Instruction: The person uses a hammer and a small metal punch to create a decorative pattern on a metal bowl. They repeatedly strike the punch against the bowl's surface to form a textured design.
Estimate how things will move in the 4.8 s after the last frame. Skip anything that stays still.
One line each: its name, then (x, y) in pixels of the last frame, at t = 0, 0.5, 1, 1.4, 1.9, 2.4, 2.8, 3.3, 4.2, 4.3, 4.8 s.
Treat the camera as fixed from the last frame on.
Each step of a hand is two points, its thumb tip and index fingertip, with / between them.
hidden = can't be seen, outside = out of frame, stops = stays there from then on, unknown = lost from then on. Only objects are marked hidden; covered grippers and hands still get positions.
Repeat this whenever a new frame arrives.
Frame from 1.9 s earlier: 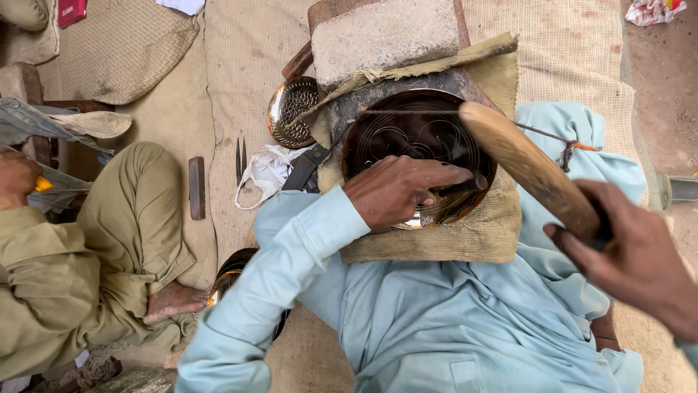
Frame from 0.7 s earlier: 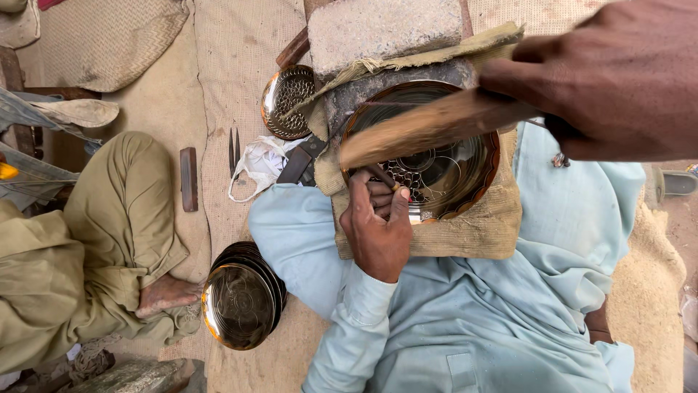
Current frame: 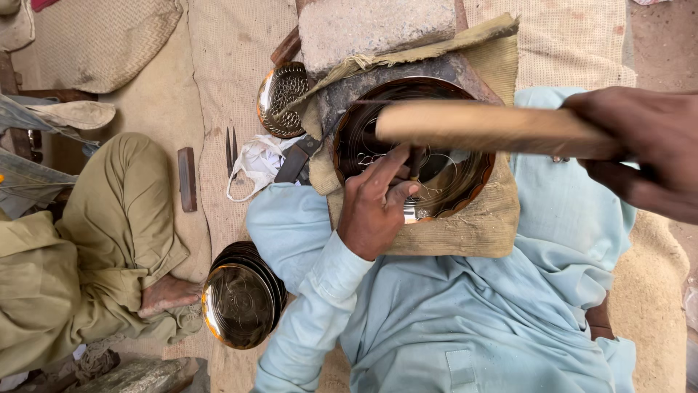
wooden mallet stick: (513, 129) (541, 226) (630, 128) (579, 123) (546, 132) (556, 124) (501, 65) (566, 137) (561, 137) (566, 93) (443, 118)
small metal punch: (414, 166) (462, 187) (444, 164) (438, 160) (438, 160) (325, 164) (326, 166) (415, 148) (442, 157) (433, 152) (385, 171)
left hand: (414, 181)/(409, 143) (424, 198)/(468, 166) (413, 184)/(442, 143) (418, 188)/(434, 141) (416, 186)/(434, 142) (350, 180)/(319, 145) (344, 186)/(324, 158) (409, 180)/(414, 129) (431, 175)/(454, 132) (426, 170)/(426, 132) (409, 176)/(370, 155)
right hand: (587, 165)/(565, 113) (561, 273)/(585, 241) (592, 207)/(621, 169) (599, 182)/(608, 130) (606, 194)/(603, 146) (557, 188)/(583, 149) (488, 143)/(517, 115) (554, 198)/(590, 147) (603, 180)/(619, 123) (605, 152)/(604, 87) (537, 124)/(494, 41)

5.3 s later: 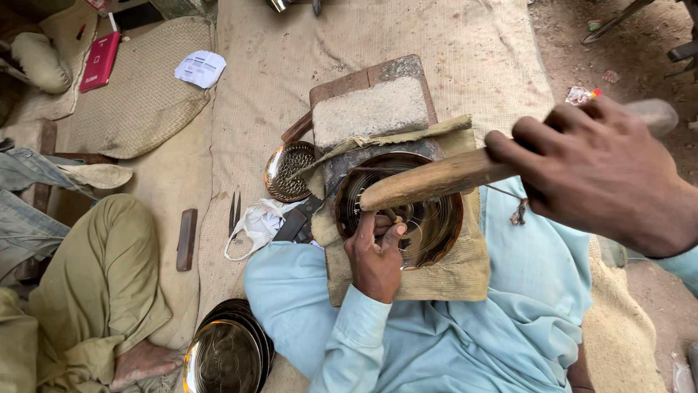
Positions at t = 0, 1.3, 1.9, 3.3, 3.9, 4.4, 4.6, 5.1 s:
wooden mallet stick: (491, 164) (532, 179) (529, 188) (522, 331) (534, 297) (594, 229) (535, 238) (526, 136)
small metal punch: (392, 217) (413, 188) (422, 201) (459, 251) (455, 235) (451, 221) (448, 218) (403, 200)
left hand: (404, 224)/(384, 197) (418, 205)/(412, 165) (406, 221)/(420, 183) (418, 235)/(477, 249) (412, 229)/(468, 222) (418, 231)/(463, 208) (415, 230)/(458, 205) (407, 219)/(398, 186)
right hand: (519, 177)/(493, 131) (545, 219)/(570, 186) (558, 243)/(559, 206) (489, 374)/(523, 354) (511, 347)/(541, 320) (567, 290)/(574, 287) (564, 283)/(577, 261) (539, 217)/(539, 185)

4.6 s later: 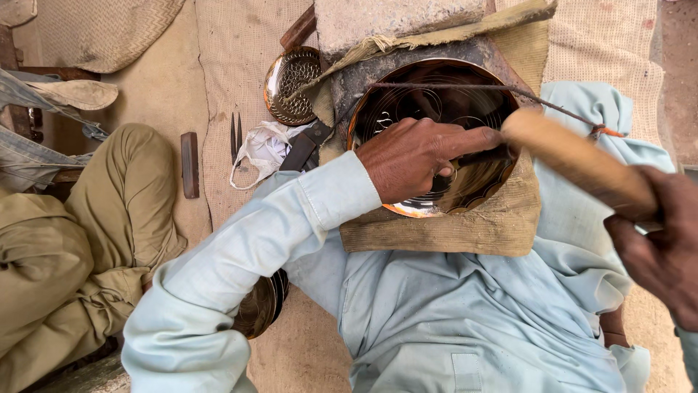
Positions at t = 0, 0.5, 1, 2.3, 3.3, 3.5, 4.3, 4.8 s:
wooden mallet stick: (587, 166) (610, 23) (461, 69) (590, 37) (584, 262) (626, 269) (646, 255) (611, 134)
small metal punch: (485, 152) (427, 131) (405, 146) (436, 125) (508, 203) (503, 205) (514, 179) (485, 129)
left hand: (440, 167)/(501, 135) (431, 155)/(422, 112) (423, 157)/(391, 126) (448, 148)/(429, 106) (459, 184)/(521, 197) (452, 189)/(511, 199) (467, 172)/(536, 167) (458, 154)/(491, 111)
right hand: (613, 220)/(637, 195) (603, 142)/(614, 99) (574, 75)/(539, 32) (614, 106)/(606, 66) (513, 307)/(547, 288) (523, 305)/(553, 288) (546, 276)/(604, 262) (615, 201)/(640, 171)

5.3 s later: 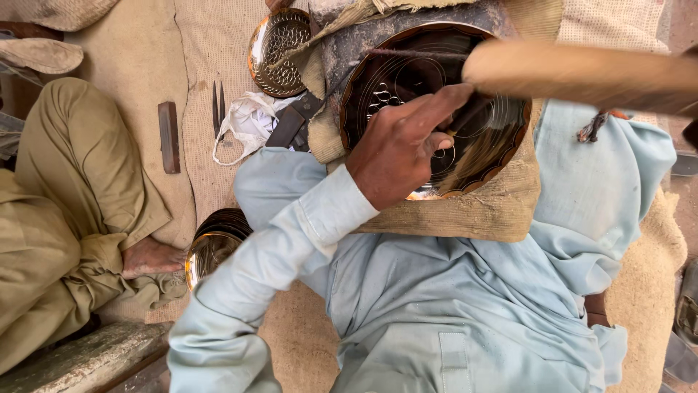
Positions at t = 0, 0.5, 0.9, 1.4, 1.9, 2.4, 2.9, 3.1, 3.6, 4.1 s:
wooden mallet stick: (594, 76) (668, 35) (551, 34) (434, 28) (486, 56) (659, 39) (614, 205) (637, 240) (617, 177) (695, 89)
small metal punch: (462, 112) (454, 113) (428, 114) (390, 133) (404, 131) (444, 110) (495, 152) (501, 174) (504, 131) (496, 117)
left hand: (442, 136)/(472, 83) (434, 143)/(455, 84) (430, 144)/(421, 85) (418, 148)/(392, 129) (426, 140)/(391, 109) (439, 144)/(439, 84) (447, 160)/(513, 131) (452, 167)/(529, 158) (458, 142)/(531, 114) (449, 136)/(510, 89)
right hand: (590, 122)/(612, 84) (576, 91)/(595, 47) (572, 75)/(587, 30) (558, 58)/(565, 9) (579, 69)/(594, 24) (625, 143)/(648, 111) (586, 255)/(632, 232) (555, 273)/(595, 244) (586, 235)/(646, 214) (610, 175)/(629, 160)

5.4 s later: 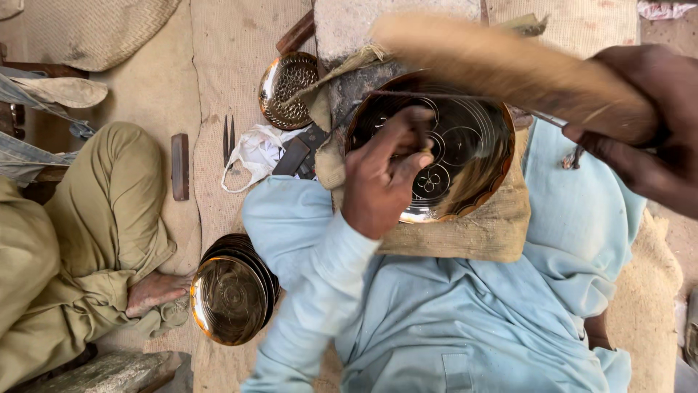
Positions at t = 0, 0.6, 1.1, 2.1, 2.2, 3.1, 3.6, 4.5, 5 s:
wooden mallet stick: (523, 74) (658, 184) (567, 220) (476, 117) (439, 104) (564, 169) (549, 232) (499, 111) (499, 103)
small metal punch: (421, 133) (491, 154) (497, 179) (410, 156) (395, 155) (463, 152) (486, 186) (400, 146) (412, 143)
left hand: (426, 158)/(423, 125) (449, 160)/(510, 127) (447, 172)/(518, 164) (423, 165)/(402, 137) (419, 169)/(393, 145) (434, 165)/(477, 124) (437, 178)/(497, 158) (422, 159)/(397, 132) (425, 155)/(404, 121)
right hand: (573, 138)/(591, 67) (572, 233)/(605, 214) (543, 279)/(591, 254) (568, 134)/(529, 75) (562, 140)/(526, 84) (582, 227)/(605, 187) (546, 280)/(586, 250) (586, 141)/(578, 77) (606, 118)/(584, 61)

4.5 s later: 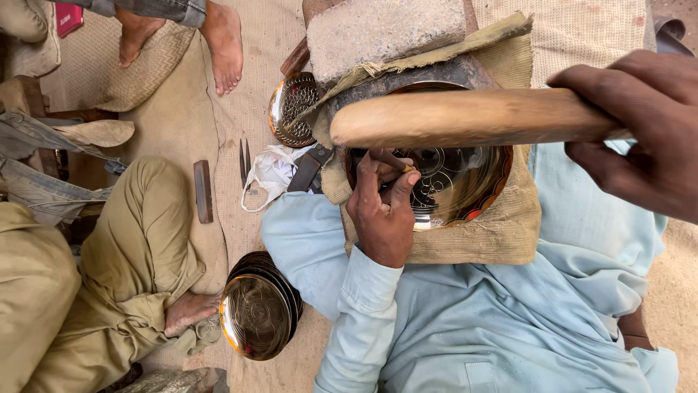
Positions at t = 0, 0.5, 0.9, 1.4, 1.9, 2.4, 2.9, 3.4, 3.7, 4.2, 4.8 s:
wooden mallet stick: (485, 118) (487, 109) (530, 122) (637, 156) (570, 140) (481, 103) (391, 119) (509, 111) (565, 120) (595, 278) (612, 234)
small metal punch: (393, 160) (404, 157) (432, 149) (474, 164) (418, 144) (403, 159) (379, 171) (414, 159) (447, 160) (484, 197) (400, 164)
left hand: (415, 171)/(388, 148) (419, 166)/(394, 136) (425, 168)/(427, 122) (430, 175)/(476, 143) (418, 169)/(417, 122) (414, 172)/(394, 141) (410, 176)/(386, 170) (423, 170)/(403, 132) (423, 184)/(442, 136) (431, 200)/(493, 183) (417, 182)/(406, 150)
right hand: (578, 139)/(558, 77) (597, 113)/(564, 61) (614, 162)/(602, 121) (587, 227)/(614, 200) (598, 189)/(614, 165) (590, 106)/(555, 57) (529, 107)/(472, 77) (606, 119)/(582, 69) (606, 196)/(600, 152) (532, 325)/(567, 300) (576, 299)/(624, 264)

